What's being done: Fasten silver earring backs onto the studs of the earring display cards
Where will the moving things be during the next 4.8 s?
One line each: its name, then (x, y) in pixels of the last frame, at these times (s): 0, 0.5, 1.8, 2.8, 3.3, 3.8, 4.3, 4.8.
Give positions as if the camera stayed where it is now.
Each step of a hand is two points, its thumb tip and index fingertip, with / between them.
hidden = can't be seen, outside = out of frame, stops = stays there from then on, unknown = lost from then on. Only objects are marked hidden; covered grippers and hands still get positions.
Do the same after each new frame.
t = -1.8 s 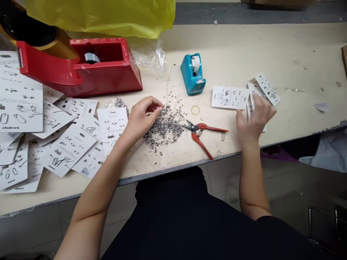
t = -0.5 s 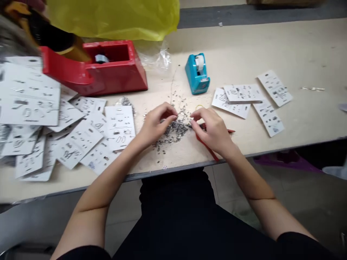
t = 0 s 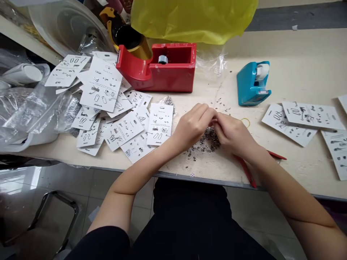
tiny silver earring piece: hidden hidden (218, 134) (220, 122) hidden hidden hidden (223, 118)
left hand: (212, 114)/(213, 120) (223, 126)/(219, 126) (222, 132)/(216, 133) (224, 121)/(217, 125) (225, 119)/(215, 123) (223, 121)/(222, 123) (221, 118)/(216, 122) (222, 119)/(217, 118)
right hand: (215, 122)/(211, 126) (216, 126)/(226, 139) (216, 132)/(223, 147) (220, 122)/(226, 130) (217, 120)/(218, 121) (214, 126)/(221, 127) (217, 120)/(220, 122) (217, 120)/(221, 117)

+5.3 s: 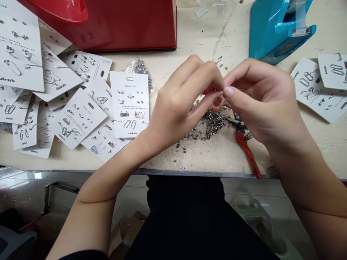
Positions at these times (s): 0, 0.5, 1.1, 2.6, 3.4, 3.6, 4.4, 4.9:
left hand: (226, 90)/(215, 92) (225, 89)/(214, 94) (221, 88)/(218, 92) (228, 93)/(224, 94) (235, 114)/(227, 97) (234, 125)/(224, 95) (235, 114)/(226, 97) (233, 112)/(226, 96)
right hand: (217, 88)/(223, 93) (216, 91)/(222, 88) (215, 95)/(216, 93) (217, 93)/(217, 88) (218, 93)/(223, 98) (217, 95)/(223, 98) (216, 94)/(214, 94) (220, 96)/(218, 96)

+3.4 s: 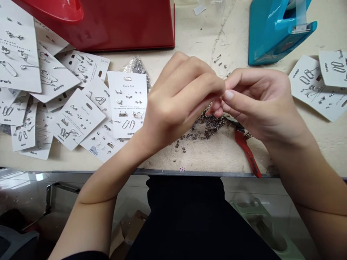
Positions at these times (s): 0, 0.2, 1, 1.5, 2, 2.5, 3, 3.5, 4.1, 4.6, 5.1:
tiny silver earring piece: hidden hidden hidden hidden (228, 94) (227, 96) (224, 96) (221, 92) (218, 88) (222, 93) (215, 100)
left hand: (234, 114)/(225, 96) (233, 125)/(223, 94) (234, 114)/(225, 96) (232, 112)/(225, 95) (259, 139)/(249, 68) (233, 97)/(231, 96) (228, 91)/(222, 95) (221, 89)/(216, 101) (239, 82)/(218, 94) (242, 89)/(219, 101) (237, 99)/(209, 103)
right hand: (217, 93)/(222, 97) (216, 94)/(222, 98) (215, 93)/(212, 94) (218, 96)/(216, 96) (221, 99)/(221, 99) (220, 100)/(219, 99) (220, 97)/(222, 97) (216, 99)/(220, 95) (220, 94)/(215, 94) (217, 101)/(224, 97) (221, 100)/(218, 110)

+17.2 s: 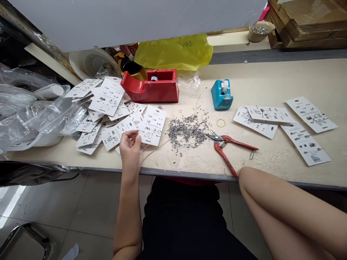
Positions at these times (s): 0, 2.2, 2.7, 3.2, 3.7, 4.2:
white earring display card: (152, 126) (173, 119) (184, 118) (194, 122) (198, 119) (218, 120)
left hand: (140, 135)/(137, 132) (155, 131)/(153, 133) (164, 128)/(163, 132) (168, 133)/(168, 134) (178, 139)/(177, 138) (139, 157)/(128, 139)

